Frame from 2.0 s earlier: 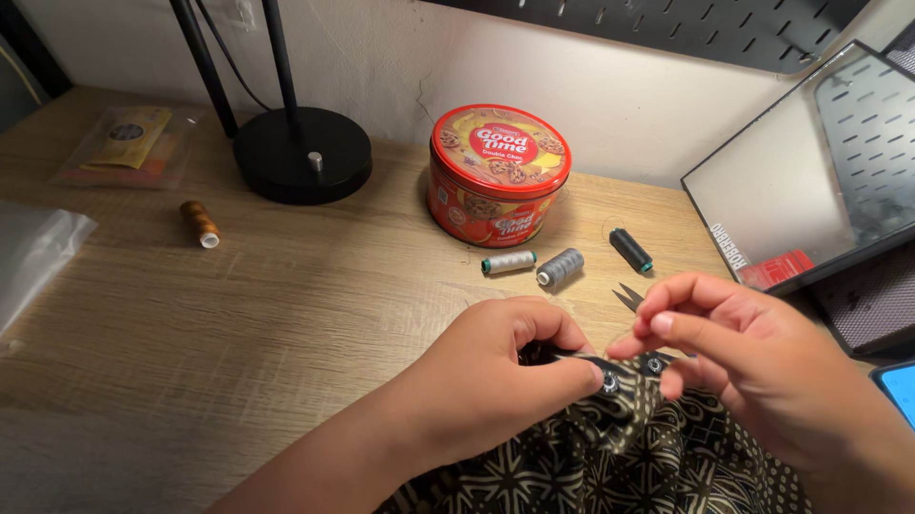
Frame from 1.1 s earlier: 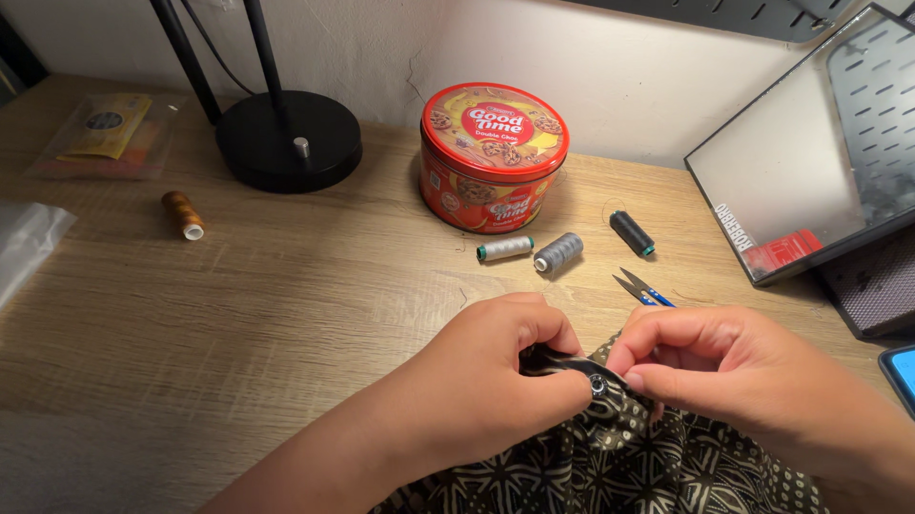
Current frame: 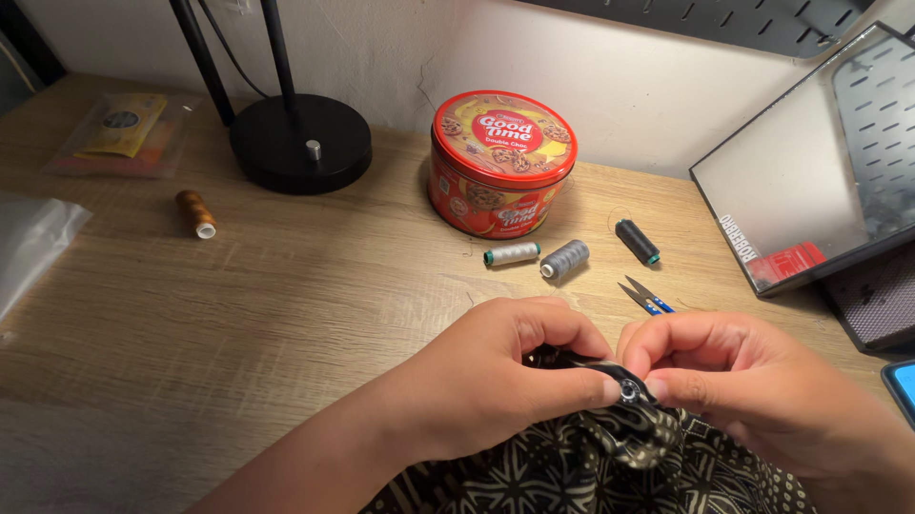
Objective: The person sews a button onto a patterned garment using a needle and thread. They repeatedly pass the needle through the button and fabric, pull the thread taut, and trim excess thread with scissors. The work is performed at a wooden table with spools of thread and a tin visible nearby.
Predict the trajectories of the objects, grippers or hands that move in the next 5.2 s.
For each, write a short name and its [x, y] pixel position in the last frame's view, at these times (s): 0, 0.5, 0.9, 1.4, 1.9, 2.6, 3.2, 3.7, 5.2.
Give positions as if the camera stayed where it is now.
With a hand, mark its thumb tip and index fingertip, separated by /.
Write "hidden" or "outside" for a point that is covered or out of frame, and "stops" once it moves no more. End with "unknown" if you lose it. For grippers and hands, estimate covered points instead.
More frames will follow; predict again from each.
dark patterned garment with buttons: [608, 460] [589, 453] [589, 441] [599, 433] [581, 432] [572, 429] [586, 439] [582, 440] [632, 438]
sewing needle with thread: [642, 384] [608, 361] [682, 322] [754, 284] [635, 305] [630, 309] [611, 339] [605, 354] [611, 350]
left hand: [610, 397]/[605, 384] [598, 371]/[587, 374] [563, 357]/[549, 360] [567, 339]/[562, 338] [509, 345]/[524, 337] [507, 350]/[522, 342] [577, 357]/[556, 353] [577, 352]/[569, 351] [605, 367]/[603, 350]
right hand: [657, 390]/[644, 389] [632, 389]/[628, 357] [647, 369]/[657, 345] [791, 258]/[778, 286] [660, 293]/[638, 305] [646, 300]/[635, 312] [639, 345]/[623, 337] [634, 379]/[628, 358] [626, 345]/[613, 350]

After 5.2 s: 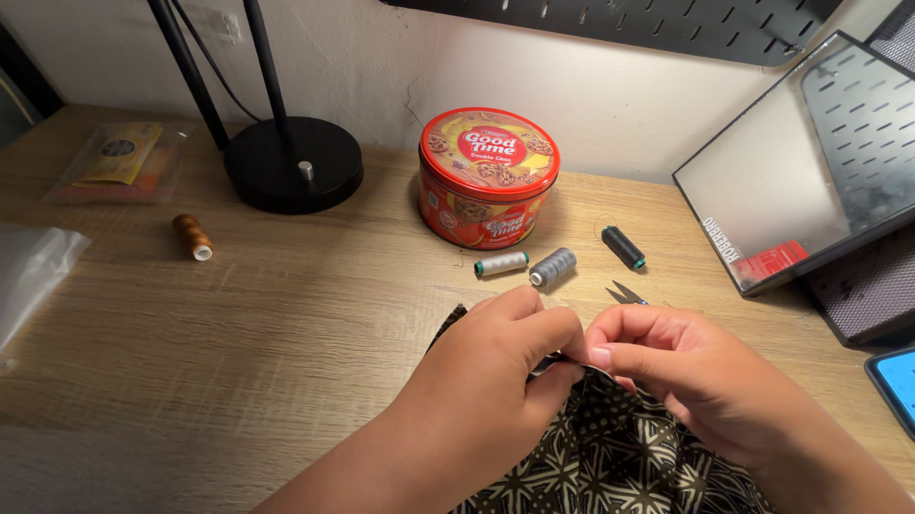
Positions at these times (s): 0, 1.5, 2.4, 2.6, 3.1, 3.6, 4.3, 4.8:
dark patterned garment with buttons: [600, 445] [602, 458] [575, 476] [557, 467] [547, 449] [532, 434] [549, 434] [555, 432]
sewing needle with thread: [588, 360] [624, 316] [583, 357] [574, 373] [574, 404] [573, 428] [672, 304] [599, 365]
left hand: [574, 378]/[572, 362] [554, 373]/[544, 349] [564, 310]/[560, 339] [552, 331]/[546, 352] [563, 347]/[527, 380] [539, 336]/[539, 351] [534, 344]/[546, 360] [551, 353]/[556, 364]
right hand: [601, 354]/[590, 360] [648, 323]/[631, 313] [604, 384]/[610, 363] [582, 394]/[605, 387] [594, 455]/[580, 422] [585, 442]/[580, 413] [690, 304]/[679, 298] [623, 366]/[602, 344]

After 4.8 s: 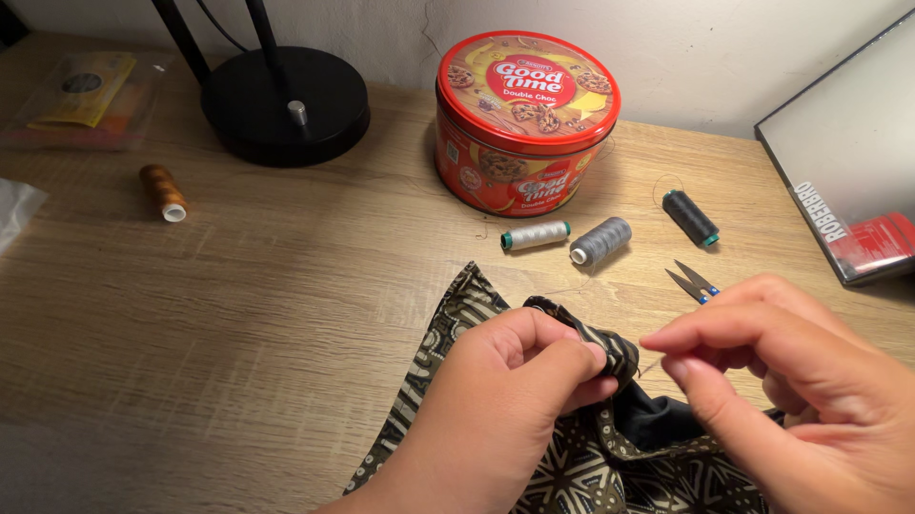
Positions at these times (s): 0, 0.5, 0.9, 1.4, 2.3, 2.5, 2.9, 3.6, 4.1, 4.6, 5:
dark patterned garment with buttons: [593, 450] [593, 452] [594, 450] [600, 453] [620, 465] stops
sewing needle with thread: [653, 366] [640, 361] [638, 362] [637, 370] [657, 403] [659, 402] [670, 370] [663, 375] stops
left hand: [592, 348]/[597, 362] [593, 350]/[598, 364] [597, 358]/[597, 366] [600, 358]/[602, 371] [630, 389]/[631, 397] [627, 387]/[631, 394] [617, 372]/[617, 385] stops
right hand: [686, 369]/[660, 340] [678, 379]/[648, 352] [677, 379]/[649, 356] [681, 386]/[652, 363] [691, 400]/[677, 394] [689, 401]/[675, 394] [704, 374]/[685, 357] [682, 359]/[657, 365] [674, 346]/[650, 359] stops

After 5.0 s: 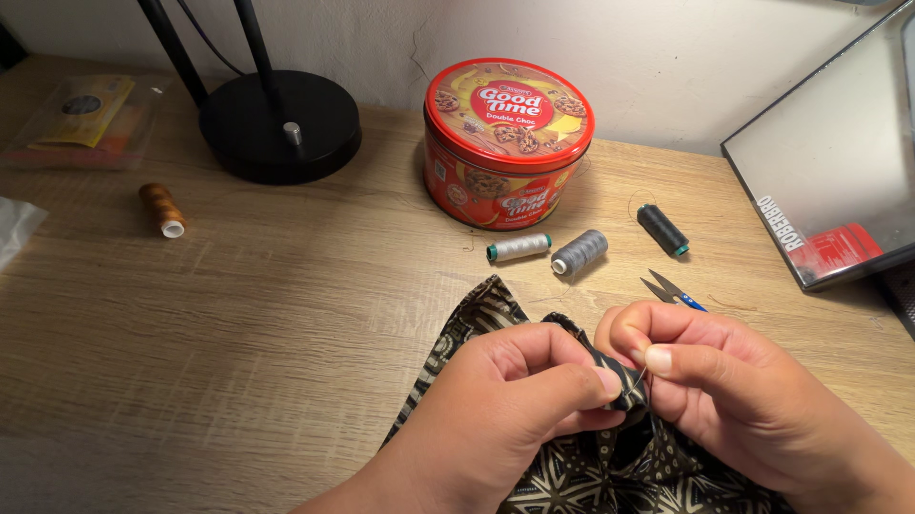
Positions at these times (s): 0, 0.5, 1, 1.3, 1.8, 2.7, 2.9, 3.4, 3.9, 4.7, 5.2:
dark patterned garment with buttons: [603, 460] [601, 459] [600, 458] [599, 458] [609, 460] [614, 465] [607, 465] [574, 473] [564, 467] [574, 465] [590, 463]
sewing needle with thread: [639, 377] [642, 372] [641, 373] [641, 375] [655, 387] [644, 412] [616, 380] [601, 383] [598, 411] [616, 378] [623, 351]
right hand: [650, 350]/[626, 358] [654, 347]/[630, 355] [653, 348]/[629, 357] [649, 349]/[624, 357] [678, 360]/[665, 362] [669, 383]/[663, 384] [679, 373]/[688, 336] [631, 414]/[610, 378] [641, 431]/[609, 439] [636, 385]/[641, 349] [647, 374]/[621, 325]

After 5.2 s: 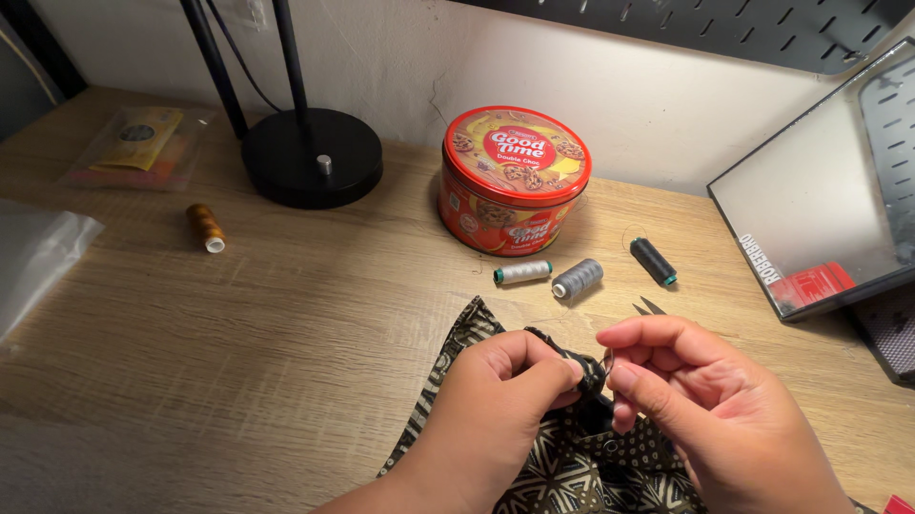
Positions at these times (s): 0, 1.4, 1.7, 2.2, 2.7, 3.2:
dark patterned garment with buttons: [579, 454] [613, 453] [622, 451] [622, 458] [590, 450] [587, 449]
sewing needle with thread: [610, 363] [726, 330] [750, 318] [688, 322] [625, 378] [621, 374]
left hand: [574, 368]/[566, 384] [588, 373]/[573, 382] [589, 367]/[576, 375] [582, 357]/[582, 366] stops
right hand: [629, 382]/[609, 341] [785, 329]/[766, 316] [807, 319]/[775, 312] [725, 322]/[705, 310] [648, 400]/[635, 380] [644, 399]/[632, 377]

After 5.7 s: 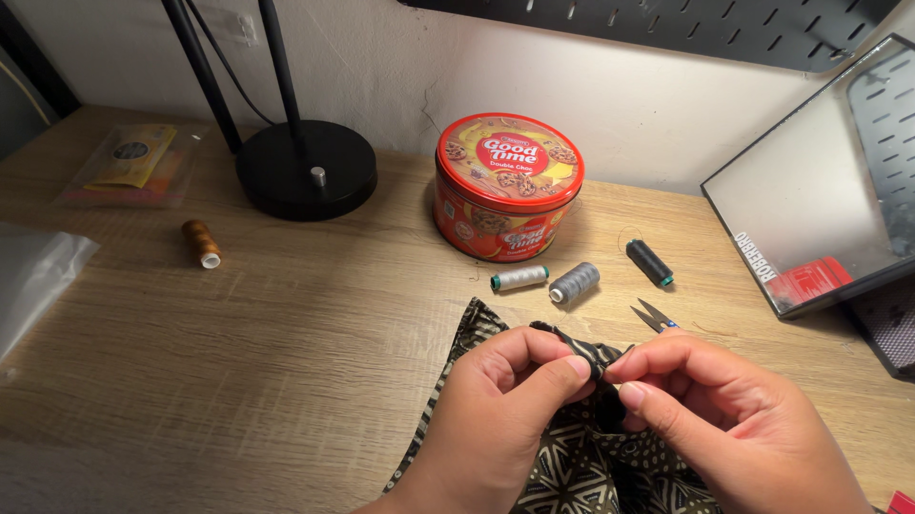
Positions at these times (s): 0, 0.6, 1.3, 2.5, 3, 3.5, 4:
dark patterned garment with buttons: hidden [587, 451] [584, 448] [581, 446] [579, 451] [619, 475] [616, 504]
right hand: [636, 402]/[626, 374] [629, 402]/[614, 378] [628, 398]/[612, 370] [624, 394]/[623, 389] [615, 388]/[617, 388] [652, 367]/[649, 362] [636, 404]/[645, 392]

